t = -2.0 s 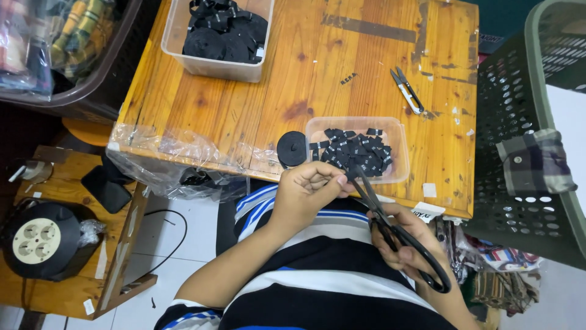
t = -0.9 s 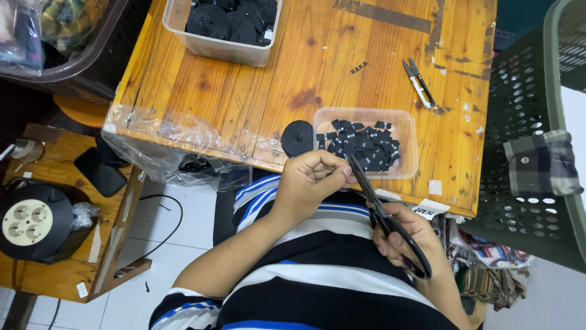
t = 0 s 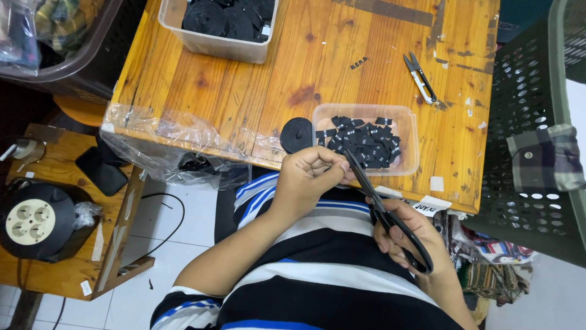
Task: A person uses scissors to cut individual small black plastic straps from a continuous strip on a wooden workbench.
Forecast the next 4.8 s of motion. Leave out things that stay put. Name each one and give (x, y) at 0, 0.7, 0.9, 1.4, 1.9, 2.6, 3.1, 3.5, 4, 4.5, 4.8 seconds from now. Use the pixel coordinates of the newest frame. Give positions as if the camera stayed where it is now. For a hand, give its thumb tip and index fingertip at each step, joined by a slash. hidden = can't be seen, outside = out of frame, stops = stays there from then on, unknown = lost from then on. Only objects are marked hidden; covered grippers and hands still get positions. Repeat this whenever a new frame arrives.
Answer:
large black scissors: (381, 209) (380, 208) (380, 208) (417, 192) (406, 169) (409, 201) (394, 217) (386, 212) (383, 212) stops
continuous black strap strip: (350, 163) (349, 162) (350, 162) (354, 168) (353, 194) (342, 166) (358, 173) (354, 171) stops
left hand: (346, 166)/(346, 168) (347, 164)/(348, 166) (346, 164)/(348, 166) (350, 172)/(355, 170) (370, 200)/(373, 196) (347, 167)/(348, 169) (357, 176)/(359, 181) (355, 174)/(357, 181) stops
right hand: (392, 227)/(370, 204) (392, 228)/(371, 205) (389, 230)/(369, 205) (424, 247)/(408, 186) (375, 197)/(394, 161) (444, 249)/(390, 197) (409, 243)/(379, 212) (401, 238)/(375, 209) (394, 238)/(374, 212) (393, 236)/(371, 210) (390, 235)/(369, 209)

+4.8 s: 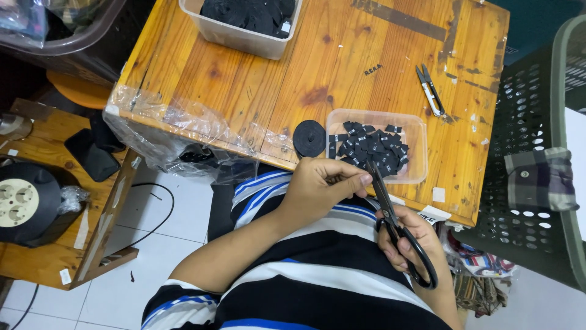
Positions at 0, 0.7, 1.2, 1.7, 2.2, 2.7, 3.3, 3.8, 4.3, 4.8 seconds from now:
large black scissors: (389, 215) (388, 215) (389, 216) (389, 216) (400, 211) (415, 184) (425, 190) (459, 196) (400, 208) (385, 189)
continuous black strap strip: (368, 174) (368, 173) (369, 173) (370, 173) (368, 169) (373, 198) (373, 202) (355, 171) (360, 147) (360, 137)
left hand: (368, 178)/(372, 181) (367, 177)/(371, 181) (370, 177)/(372, 179) (371, 176)/(373, 182) (367, 170)/(369, 175) (384, 201)/(387, 195) (380, 209)/(383, 200) (373, 174)/(368, 175) (365, 148)/(364, 149) (359, 137)/(361, 138)
right hand: (399, 241)/(377, 214) (396, 240)/(376, 215) (396, 240)/(376, 215) (395, 240)/(376, 216) (408, 233)/(386, 208) (380, 214)/(400, 181) (385, 215)/(410, 183) (435, 229)/(440, 181) (401, 229)/(384, 194) (396, 210)/(370, 174)

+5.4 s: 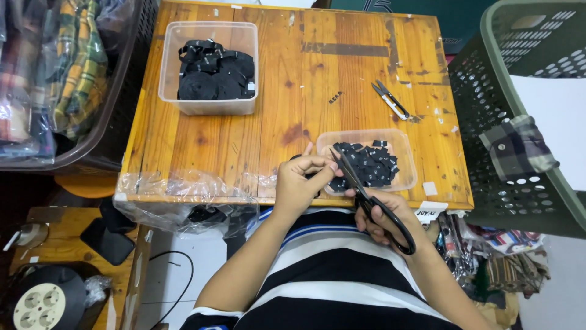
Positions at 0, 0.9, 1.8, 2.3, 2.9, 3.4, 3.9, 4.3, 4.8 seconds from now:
large black scissors: (365, 198) (362, 196) (361, 195) (362, 195) (361, 196) (361, 196) (399, 172) (383, 169) (418, 159)
continuous black strap strip: (334, 166) (333, 165) (335, 164) (335, 163) (333, 164) (333, 163) (331, 176) (344, 183) (354, 176)
shallow clear tray of cut black pieces: (366, 162) (366, 162) (366, 162) (366, 162) (366, 162) (366, 162) (359, 154) (357, 148) (359, 147)
left hand: (339, 165)/(338, 163) (337, 167)/(337, 164) (337, 168)/(338, 165) (337, 166)/(338, 166) (336, 164)/(337, 165) (334, 164)/(336, 166) (337, 173)/(336, 174) (345, 184)/(342, 183) (345, 179)/(341, 180)
right hand: (371, 206)/(348, 190) (369, 204)/(348, 187) (366, 205)/(348, 188) (363, 207)/(348, 188) (363, 209)/(348, 189) (363, 210)/(348, 192) (371, 184)/(385, 166) (349, 186)/(368, 162) (380, 170)/(404, 151)

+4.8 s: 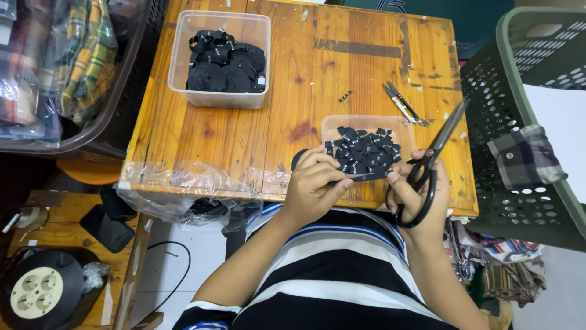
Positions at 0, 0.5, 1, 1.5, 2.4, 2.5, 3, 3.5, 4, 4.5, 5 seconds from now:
large black scissors: (428, 163) (392, 173) (407, 178) (405, 170) (376, 213) (376, 211) (376, 207) (375, 207) (374, 206) (375, 206) (413, 185)
continuous black strap strip: (362, 177) (335, 175) (341, 173) (354, 182) (335, 164) (341, 166) (350, 169) (351, 170) (352, 169) (352, 169) (362, 184)
shallow clear tray of cut black pieces: (368, 148) (368, 147) (359, 158) (359, 155) (365, 155) stops
left hand: (352, 180)/(348, 181) (343, 170)/(342, 175) (334, 170)/(343, 176) (351, 186)/(350, 179) (334, 168)/(337, 168) (339, 168)/(341, 169) (350, 173)/(349, 170) (350, 173)/(350, 170) (352, 172)/(352, 169) (352, 171)/(352, 168) (364, 187)/(364, 182)
right hand: (388, 173)/(413, 155) (373, 181)/(384, 162) (387, 184)/(396, 167) (372, 180)/(390, 160) (375, 239)/(360, 202) (379, 236)/(357, 205) (383, 226)/(358, 196) (378, 224)/(357, 200) (377, 223)/(357, 200) (376, 222)/(357, 200) (391, 204)/(398, 178)

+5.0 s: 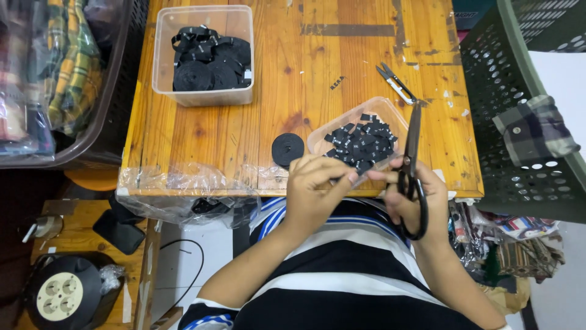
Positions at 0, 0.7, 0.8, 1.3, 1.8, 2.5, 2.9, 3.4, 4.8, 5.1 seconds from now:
large black scissors: (408, 171) (428, 160) (422, 164) (397, 211) (384, 204) (381, 202) (380, 202) (380, 203) (427, 165) (427, 181)
continuous black strap strip: (354, 174) (369, 181) (362, 178) (343, 168) (350, 169) (349, 171) (349, 171) (348, 170) (373, 184) (354, 175)
left hand: (356, 177)/(356, 172) (359, 184)/(358, 183) (357, 180)/(358, 179) (343, 167)/(345, 165) (353, 172)/(353, 169) (353, 174)/(353, 171) (352, 175)/(352, 171) (352, 174)/(351, 172) (363, 187)/(361, 184) (353, 178)/(353, 175)
right hand: (386, 192)/(393, 164) (389, 174)/(411, 151) (396, 175)/(407, 153) (402, 243)/(379, 207) (394, 225)/(366, 195) (385, 217)/(365, 196) (383, 215)/(365, 197) (382, 216)/(365, 198) (389, 181)/(413, 156) (413, 208)/(413, 164)

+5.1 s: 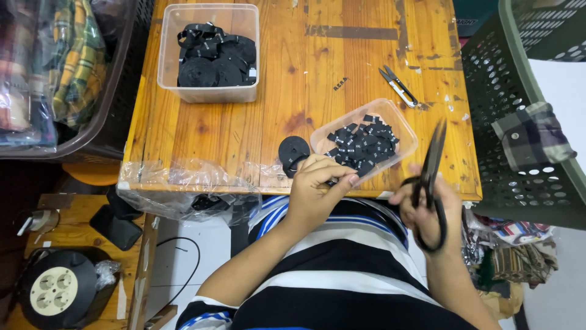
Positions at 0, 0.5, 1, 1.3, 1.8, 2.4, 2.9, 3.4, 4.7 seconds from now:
large black scissors: (428, 182) (391, 214) (386, 209) (384, 208) (383, 206) (382, 205) (383, 205) (384, 199) (429, 163)
continuous black strap strip: (356, 173) (357, 175) (353, 175) (354, 176) (354, 175) (352, 174) (352, 173) (351, 171) (368, 185)
left hand: (355, 177)/(356, 173) (359, 180)/(358, 175) (356, 178)/(356, 175) (357, 179)/(356, 176) (355, 177)/(357, 175) (354, 177)/(356, 176) (354, 174)/(356, 174) (351, 174)/(353, 174) (362, 188)/(361, 184)
right hand: (414, 207)/(414, 164) (393, 239)/(373, 211) (384, 226)/(365, 202) (383, 222)/(367, 203) (385, 218)/(367, 201) (385, 219)/(368, 202) (384, 222)/(370, 203) (386, 214)/(372, 201) (392, 178)/(412, 157)

